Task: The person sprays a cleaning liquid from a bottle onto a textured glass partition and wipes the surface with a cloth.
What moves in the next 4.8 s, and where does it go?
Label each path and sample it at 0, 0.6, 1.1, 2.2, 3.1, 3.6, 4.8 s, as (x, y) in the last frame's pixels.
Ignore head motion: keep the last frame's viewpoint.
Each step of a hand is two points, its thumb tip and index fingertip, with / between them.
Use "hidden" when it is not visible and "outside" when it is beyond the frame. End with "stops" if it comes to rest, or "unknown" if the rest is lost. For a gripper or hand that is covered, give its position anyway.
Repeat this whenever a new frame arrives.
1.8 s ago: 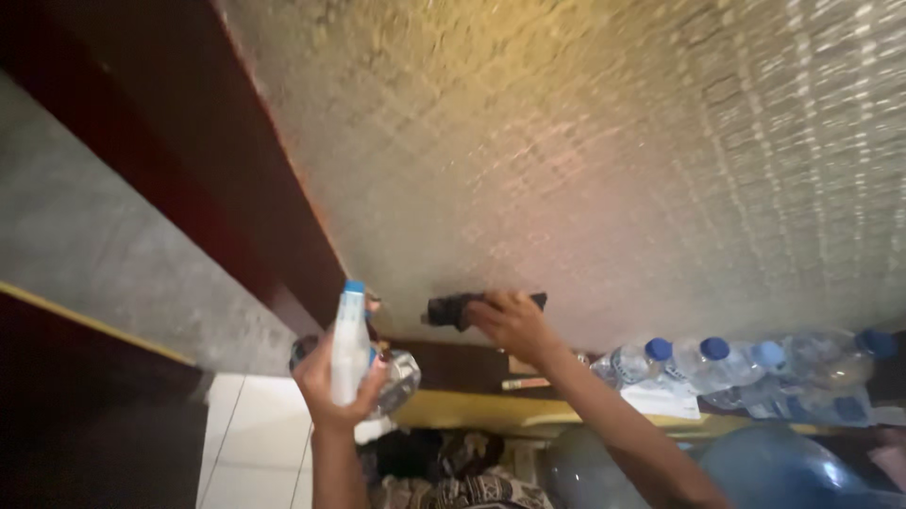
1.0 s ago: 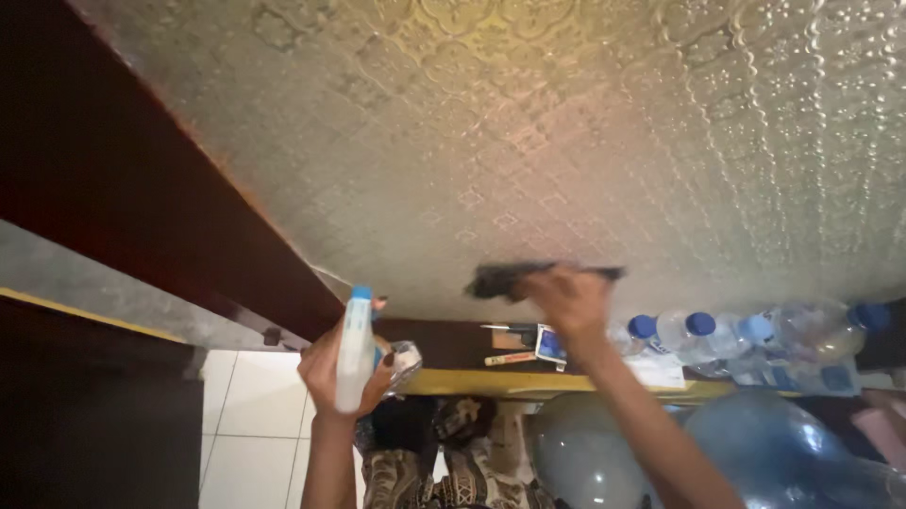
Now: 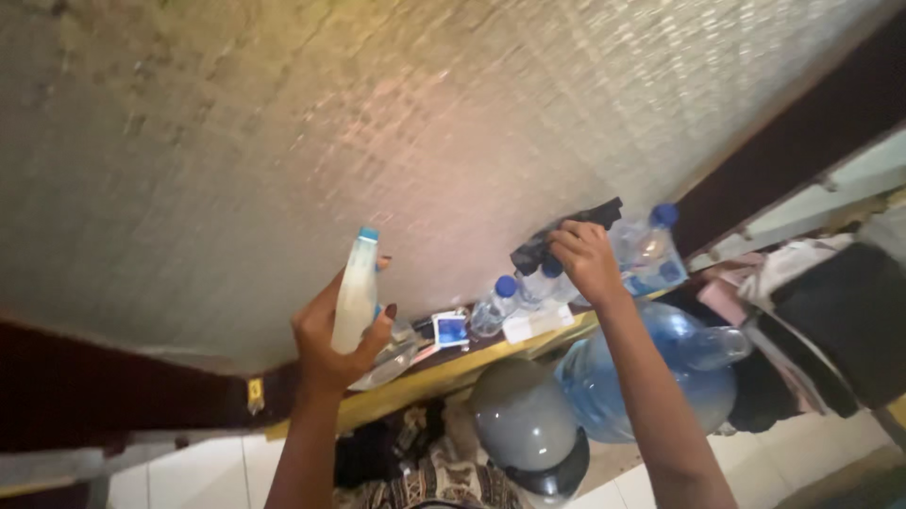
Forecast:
clear spray bottle with white head and blue nozzle: (368, 317) (412, 297) (437, 275) (415, 281) (291, 358) (224, 392) (140, 456)
dark cleaning cloth: (563, 235) (679, 164) (702, 86) outside outside (131, 94) (240, 310)
left hand: (385, 309)/(375, 262) (425, 286)/(420, 241) (454, 257)/(447, 206) (433, 256)/(420, 208) (307, 330)/(275, 285) (237, 363)/(186, 324) (152, 422)/(89, 388)
right hand: (567, 249)/(561, 244) (706, 169)/(708, 170) (697, 129)/(729, 105) outside outside (145, 100)/(114, 99) (269, 323)/(239, 320)

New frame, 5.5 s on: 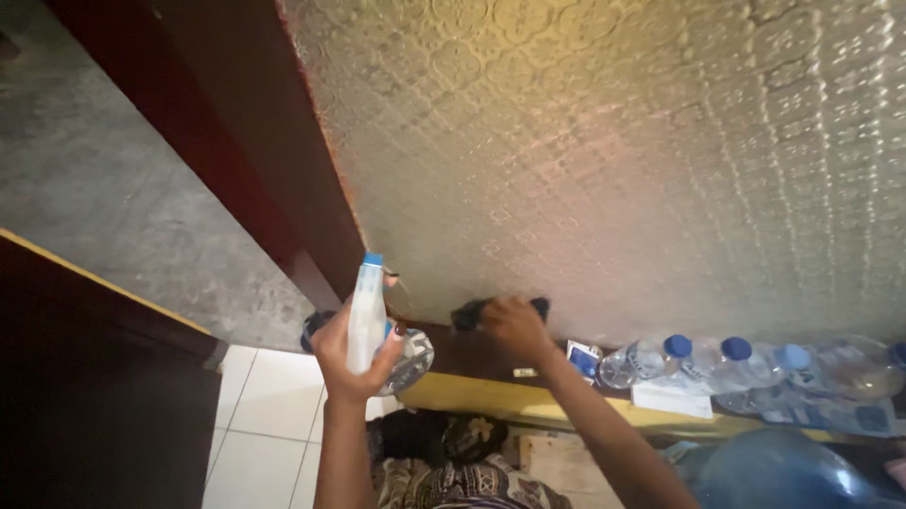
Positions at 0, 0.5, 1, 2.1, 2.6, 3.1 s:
clear spray bottle with white head and blue nozzle: (379, 334) (440, 328) (464, 312) (484, 311) (521, 302) (491, 287)
dark cleaning cloth: (493, 312) (515, 304) (666, 214) outside outside outside
left hand: (394, 326)/(380, 279) (458, 327)/(443, 273) (478, 308)/(475, 261) (501, 303)/(494, 257) (538, 288)/(534, 245) (509, 280)/(499, 229)
right hand: (491, 319)/(484, 316) (514, 317)/(506, 309) (670, 244)/(668, 244) outside (897, 302)/outside outside

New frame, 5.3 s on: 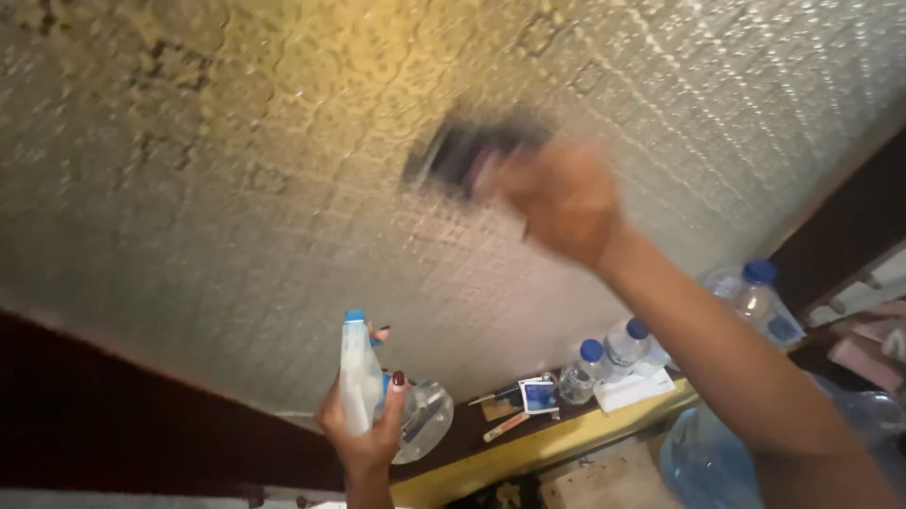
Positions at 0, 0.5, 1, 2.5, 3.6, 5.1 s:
clear spray bottle with white head and blue nozzle: (382, 392) (345, 419) (344, 430) (318, 435) (342, 427) (357, 453)
dark cleaning cloth: (474, 156) (398, 67) (386, 49) (440, 352) (425, 353) (457, 376)
left hand: (394, 374)/(364, 333) (355, 400)/(322, 358) (353, 410)/(325, 374) (330, 415)/(295, 382) (353, 406)/(322, 374) (374, 440)/(349, 415)
right hand: (507, 185)/(491, 183) (460, 109)/(479, 91) (421, 36)/(417, 11) (442, 363)/(427, 358) (434, 368)/(438, 364) (472, 392)/(453, 390)

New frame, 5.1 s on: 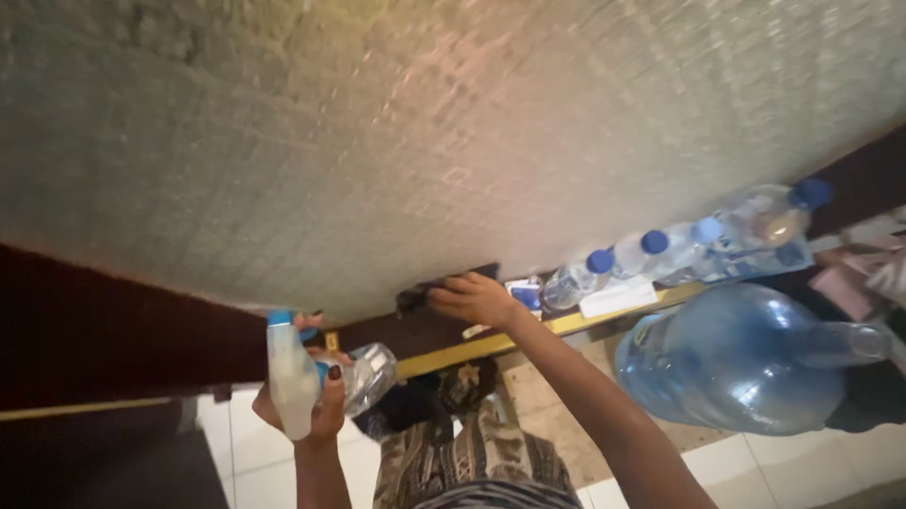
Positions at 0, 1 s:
clear spray bottle with white head and blue nozzle: (319, 376) (473, 301)
dark cleaning cloth: (442, 290) (817, 157)
left hand: (340, 364)/(311, 331) (508, 285)/(486, 236)
right hand: (456, 308)/(435, 305) (784, 181)/(838, 163)

